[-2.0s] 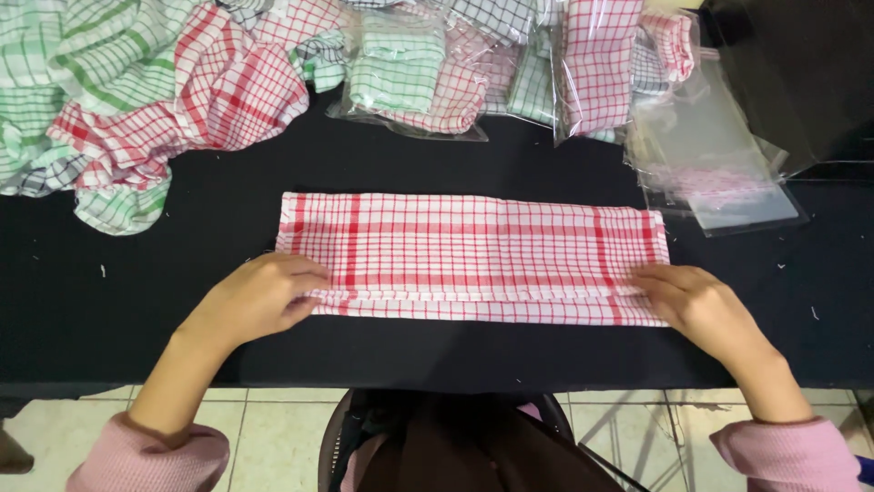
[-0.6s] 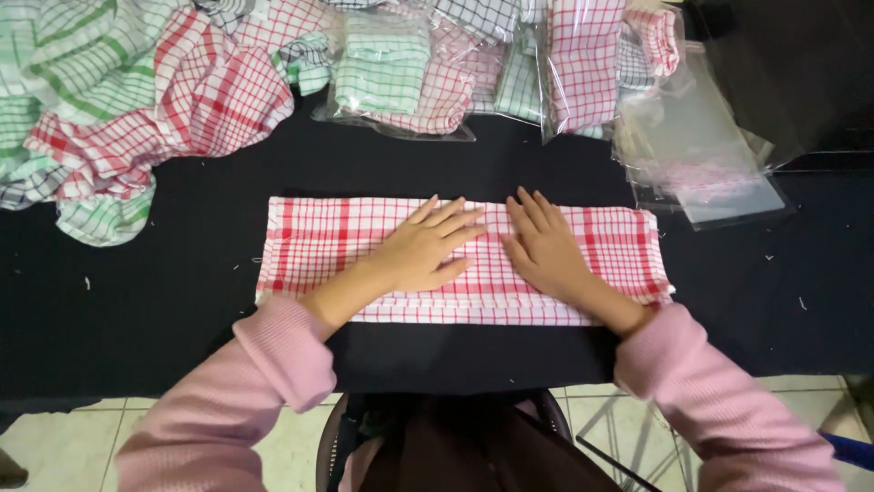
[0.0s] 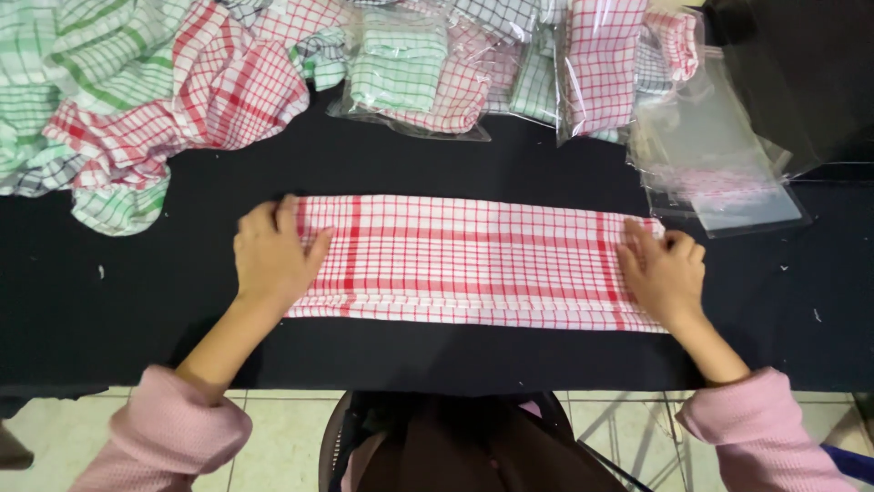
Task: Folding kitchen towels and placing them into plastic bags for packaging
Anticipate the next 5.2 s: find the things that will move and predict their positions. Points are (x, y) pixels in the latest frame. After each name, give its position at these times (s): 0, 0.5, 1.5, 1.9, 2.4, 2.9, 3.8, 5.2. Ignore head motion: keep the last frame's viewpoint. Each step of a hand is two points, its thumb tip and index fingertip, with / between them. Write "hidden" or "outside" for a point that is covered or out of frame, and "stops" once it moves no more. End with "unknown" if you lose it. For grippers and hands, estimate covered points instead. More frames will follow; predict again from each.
red and white checked towel: (474, 262) (483, 256) (478, 252) (475, 250) (508, 251) (552, 247) stops
left hand: (329, 236)/(290, 197) (304, 242)/(308, 210) (307, 293)/(298, 205) (312, 301)/(291, 201) (420, 271)/(401, 142) (552, 282)/(539, 176) (440, 182)/(449, 176) (481, 320)/(459, 222)
right hand: (622, 251)/(633, 226) (663, 239)/(661, 225) (652, 232)/(657, 208) (484, 198)/(481, 181) (471, 198)/(455, 184) (548, 170)/(507, 192) (550, 237)/(559, 184) (487, 253)/(478, 213)

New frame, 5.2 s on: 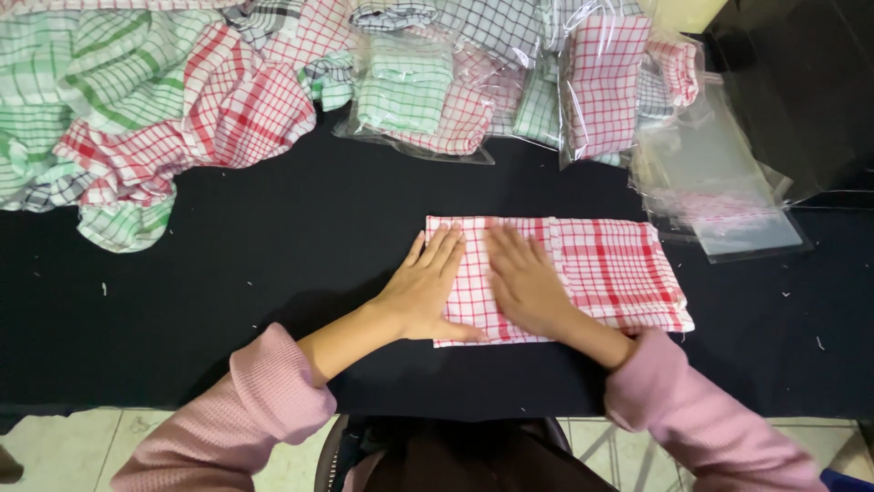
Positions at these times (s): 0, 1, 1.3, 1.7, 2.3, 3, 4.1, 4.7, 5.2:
red and white checked towel: (553, 279) (543, 280) (525, 276) (564, 270) (568, 269) (558, 278) (562, 274) (562, 276) (533, 272)
left hand: (484, 346)/(463, 245) (436, 285)/(429, 229) (427, 288)/(410, 222) (543, 231)/(530, 182) (520, 238)/(506, 193) (521, 293)/(519, 247) (540, 341)/(510, 250) (515, 278)/(496, 226) (504, 288)/(489, 215)
right hand: (490, 277)/(482, 236) (507, 234)/(510, 198) (490, 225)/(486, 203) (534, 227)/(507, 207) (555, 207)/(503, 199) (535, 247)/(530, 240) (502, 289)/(491, 252) (527, 272)/(532, 234) (506, 214)/(485, 206)

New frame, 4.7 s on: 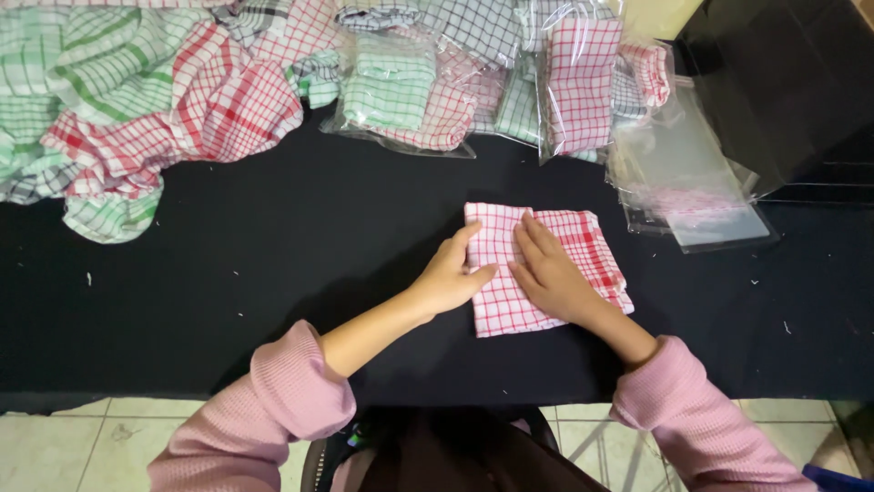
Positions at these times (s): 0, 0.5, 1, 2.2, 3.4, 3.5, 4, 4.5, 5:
red and white checked towel: (544, 269) (515, 263) (521, 246) (518, 251) (461, 250) (459, 245) (462, 255) stops
left hand: (498, 271)/(480, 221) (486, 279)/(472, 208) (514, 275)/(515, 232) (541, 294)/(511, 235) (446, 186)/(441, 174) (439, 181)/(434, 172) (453, 186)/(447, 182) (458, 200)/(451, 170) (474, 284)/(486, 242)
right hand: (511, 266)/(515, 229) (488, 207)/(469, 201) (511, 193)/(491, 203) (508, 249)/(496, 212) (489, 275)/(488, 233) (496, 260)/(493, 253) (495, 280)/(505, 294) (676, 194)/(686, 195) (678, 199)/(683, 201)

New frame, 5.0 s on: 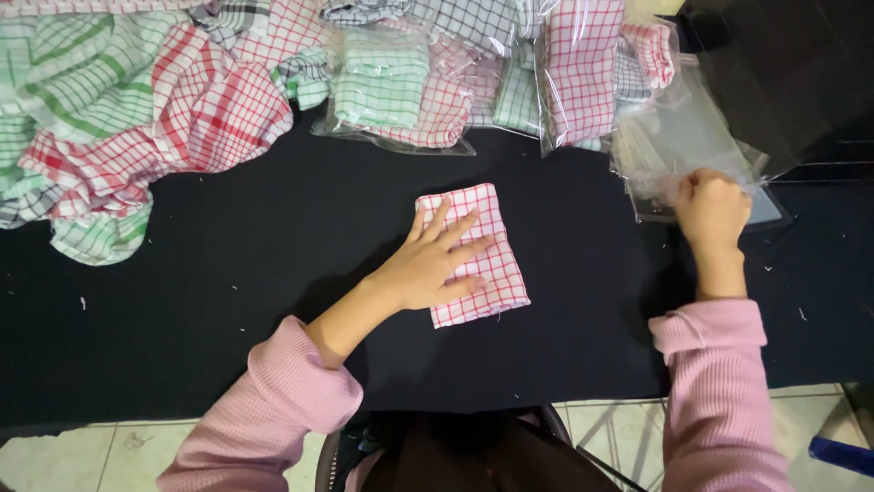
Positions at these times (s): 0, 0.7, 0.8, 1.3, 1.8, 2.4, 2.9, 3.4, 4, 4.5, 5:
red and white checked towel: (472, 256) (470, 250) (470, 250) (470, 250) (470, 250) (470, 250) (470, 250) (470, 250) (470, 250) (475, 244) (489, 250)
clear plastic bag: (687, 148) (487, 191) (474, 186) (470, 184) (557, 175) (500, 195) (512, 198) (485, 203) (451, 184) (446, 174) (454, 177)
left hand: (481, 283)/(492, 239) (472, 214)/(485, 205) (471, 211)/(473, 196) (468, 211)/(463, 198) (470, 218)/(451, 172) (448, 203)/(476, 190) (476, 243)/(497, 236) (409, 174)/(457, 182) (432, 180)/(442, 171) (433, 175)/(444, 166) (444, 179)/(460, 172)
right hand: (686, 182)/(691, 183) (573, 186)/(561, 189) (577, 169)/(542, 194) (538, 205)/(537, 201) (520, 249)/(534, 234) (495, 237)/(494, 214) (500, 231)/(492, 202) (485, 253)/(483, 212) (495, 264)/(481, 256) (492, 219)/(500, 182) (505, 225)/(496, 211)

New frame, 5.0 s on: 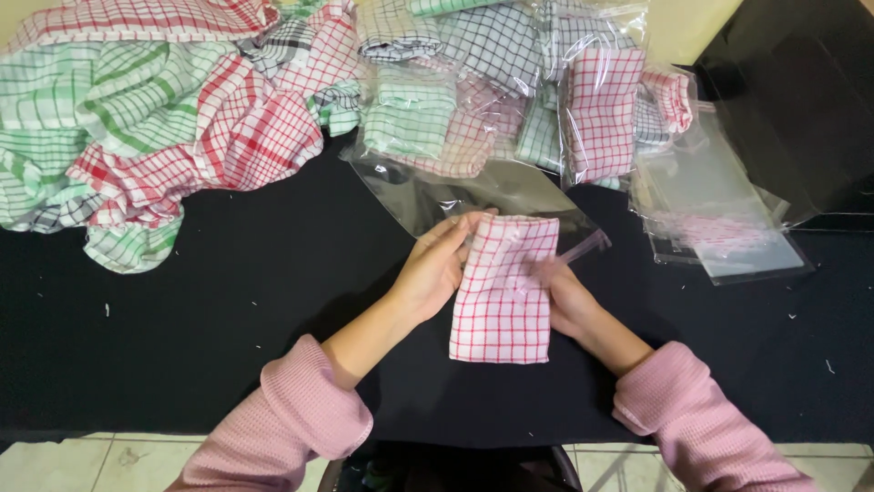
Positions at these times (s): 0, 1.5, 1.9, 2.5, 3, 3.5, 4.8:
red and white checked towel: (505, 288) (561, 279) (558, 281) (546, 285) (542, 291) (505, 247) (462, 248)
clear plastic bag: (475, 216) (444, 201) (439, 206) (467, 223) (486, 215) (442, 150) (454, 247)
left hand: (467, 219)/(483, 212) (478, 224)/(491, 206) (475, 224)/(491, 203) (516, 270)/(523, 221) (520, 255)/(525, 257) (463, 210)/(476, 212) (504, 268)/(513, 271)
right hand: (523, 265)/(514, 250) (570, 227)/(573, 228) (566, 234)/(569, 231) (550, 244)/(551, 243) (571, 260)/(554, 242) (541, 304)/(524, 262) (514, 259)/(520, 239)

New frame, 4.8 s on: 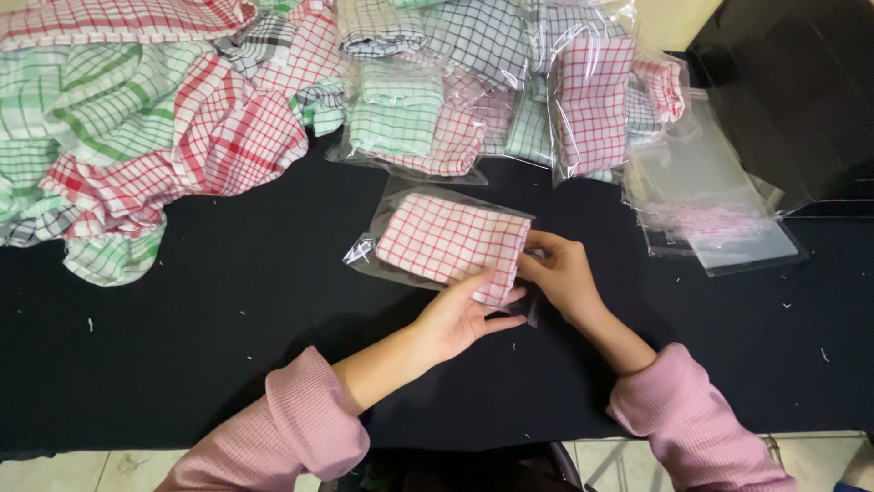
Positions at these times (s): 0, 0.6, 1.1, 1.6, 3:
red and white checked towel: (453, 246) (439, 259) (493, 267) (554, 175) (758, 27)
clear plastic bag: (445, 246) (450, 261) (506, 287) (560, 170) (751, 34)
left hand: (496, 266)/(505, 269) (502, 277)/(520, 272) (498, 296)/(556, 308) (453, 267)/(539, 280) (467, 254)/(505, 248)
right hand: (506, 256)/(512, 235) (555, 235)/(550, 222) (538, 286)/(526, 231) (600, 156)/(611, 175) (731, 86)/(760, 72)

